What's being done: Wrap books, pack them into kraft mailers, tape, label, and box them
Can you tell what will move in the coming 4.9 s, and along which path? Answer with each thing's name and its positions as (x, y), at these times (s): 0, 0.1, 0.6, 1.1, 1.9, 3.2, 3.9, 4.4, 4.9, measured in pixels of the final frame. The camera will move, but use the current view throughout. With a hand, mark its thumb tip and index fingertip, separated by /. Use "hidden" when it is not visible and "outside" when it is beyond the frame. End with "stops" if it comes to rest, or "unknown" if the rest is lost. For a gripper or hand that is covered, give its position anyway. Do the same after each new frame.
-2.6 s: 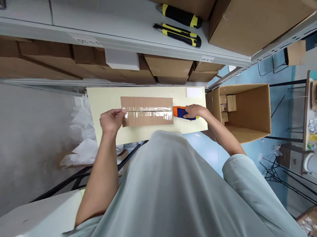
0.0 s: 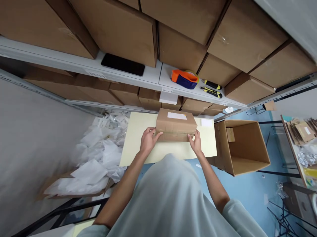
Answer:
kraft mailer box with white label: (176, 124) (173, 126) (168, 135) stops
orange and blue tape dispenser: (185, 79) (185, 79) (185, 79) (182, 79) (191, 143) (199, 155) (197, 145) (194, 142) (198, 143)
left hand: (161, 133)/(159, 132) (158, 136)/(156, 136) (142, 139)/(147, 135) (176, 98)/(186, 86) (193, 155)/(192, 153) (197, 158)/(198, 159) (179, 150)/(179, 150) (177, 145)/(176, 145) unknown
right hand: (189, 135)/(191, 130) (188, 138)/(188, 135) (192, 135)/(190, 130) (183, 86)/(185, 79) (194, 149)/(189, 146) (203, 164)/(202, 157) (196, 152)/(197, 147) (193, 150)/(194, 145) (194, 152)/(194, 149)

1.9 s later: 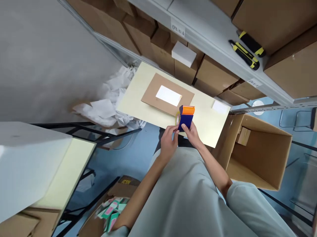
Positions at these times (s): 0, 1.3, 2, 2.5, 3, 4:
orange and blue tape dispenser: (185, 118) (187, 135) (196, 127) (195, 124) (199, 126) (192, 138)
left hand: (178, 130)/(180, 128) (176, 134)/(178, 135) (173, 122)/(173, 122) (173, 115)/(172, 115) unknown
right hand: (182, 123)/(181, 119) (186, 146)/(190, 138) (190, 134)/(194, 129) (188, 130)/(192, 126) (188, 133)/(191, 130) (194, 143)/(191, 140)

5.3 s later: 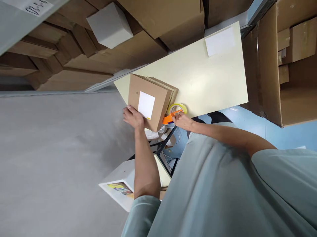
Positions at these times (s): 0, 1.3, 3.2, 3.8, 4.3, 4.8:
kraft mailer box with white label: hidden (152, 105) (139, 111) (87, 150) (87, 150) (134, 106)
orange and blue tape dispenser: (174, 115) (184, 88) hidden hidden outside hidden
right hand: (177, 119)/(176, 118) (192, 90)/(185, 88) unknown

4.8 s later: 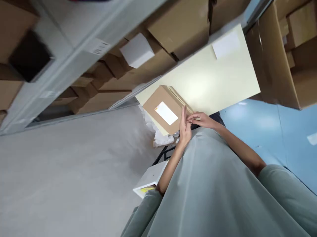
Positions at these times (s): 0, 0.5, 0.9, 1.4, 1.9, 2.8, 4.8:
kraft mailer box with white label: (166, 110) (176, 105) (171, 107) (168, 112) (175, 102) (199, 90) (195, 84)
white label with yellow mark: (226, 45) (226, 45) (226, 45) (226, 45) (226, 45) (226, 45) (212, 46)
left hand: (188, 120)/(182, 106) (187, 114)/(182, 103) (188, 113)/(184, 104) (164, 88)/(157, 80) (145, 97)/(152, 97) (182, 90)/(177, 91) (207, 37)/(206, 44)
right hand: (189, 120)/(187, 121) (201, 113)/(196, 111) (192, 112)/(185, 108) (199, 109)/(195, 112) (204, 101)/(203, 90) (217, 69)/(212, 55) (221, 54)/(212, 40)

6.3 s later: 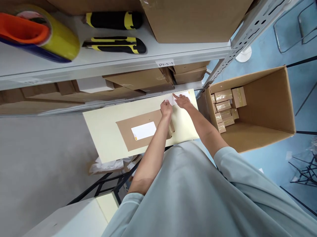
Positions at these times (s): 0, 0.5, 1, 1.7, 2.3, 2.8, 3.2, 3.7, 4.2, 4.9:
white label with yellow mark: (171, 99) (170, 99) (171, 101) (131, 149) (70, 194) (54, 205) (45, 234) (78, 225) (75, 232) (61, 236)
left hand: (168, 99)/(171, 101) (167, 100)/(170, 102) (169, 101)/(171, 105) (127, 143)/(137, 140) (95, 168)/(102, 163) (82, 169)/(87, 160) (104, 203)/(95, 202) (117, 198)/(117, 192) (117, 204)/(116, 203) (109, 212)/(112, 203)
right hand: (176, 100)/(174, 93) (175, 100)/(174, 91) (175, 100)/(174, 90) (174, 102)/(176, 97) (112, 183)/(134, 176) (100, 194)/(121, 181) (87, 212)/(112, 192) (101, 208)/(117, 193) (100, 217)/(119, 198) (84, 228)/(111, 199)

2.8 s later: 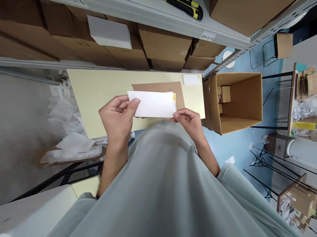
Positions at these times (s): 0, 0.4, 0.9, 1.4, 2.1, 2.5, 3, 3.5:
white label with yellow mark: (153, 104) (170, 107) (186, 108) (188, 109) (182, 108) (176, 104) (173, 97) (177, 94)
left hand: (140, 99)/(136, 97) (172, 122)/(174, 114) (181, 120)/(185, 113) (183, 123)/(189, 117) (180, 126)/(185, 118) (181, 126)/(188, 114) (184, 125)/(187, 116) (156, 106)/(164, 104)
right hand: (171, 114)/(173, 117) (173, 118)/(175, 117) (182, 116)/(181, 117) (185, 120)/(184, 119) (176, 124)/(180, 119) (185, 116)/(183, 116) (185, 111)/(185, 113) (197, 104)/(195, 109)

